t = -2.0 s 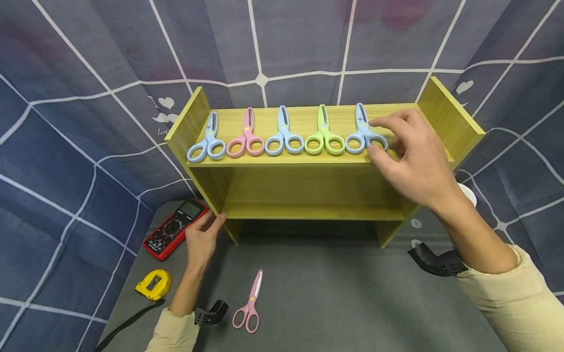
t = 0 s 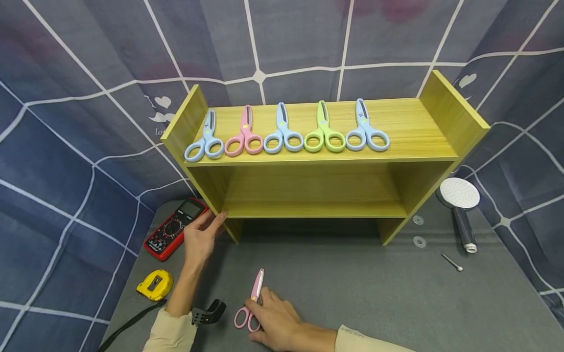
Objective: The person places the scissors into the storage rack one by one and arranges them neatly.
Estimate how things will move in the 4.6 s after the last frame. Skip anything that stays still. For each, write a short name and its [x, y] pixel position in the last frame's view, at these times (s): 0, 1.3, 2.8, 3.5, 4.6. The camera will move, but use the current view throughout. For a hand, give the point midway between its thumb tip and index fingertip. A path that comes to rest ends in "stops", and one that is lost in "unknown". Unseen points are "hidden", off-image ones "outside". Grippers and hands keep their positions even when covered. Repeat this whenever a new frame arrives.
pink scissors: [253, 304] [259, 309] [363, 215] [427, 141] [415, 132]
right hand: [242, 325] [250, 331] [369, 230] [438, 151] [396, 165]

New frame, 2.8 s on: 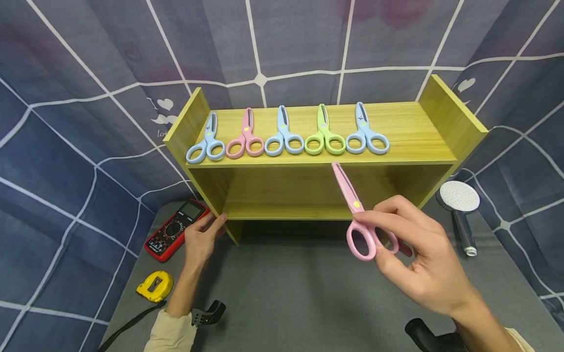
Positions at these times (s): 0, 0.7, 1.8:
pink scissors: [362, 217] [426, 144] [415, 135]
right hand: [369, 232] [437, 153] [395, 167]

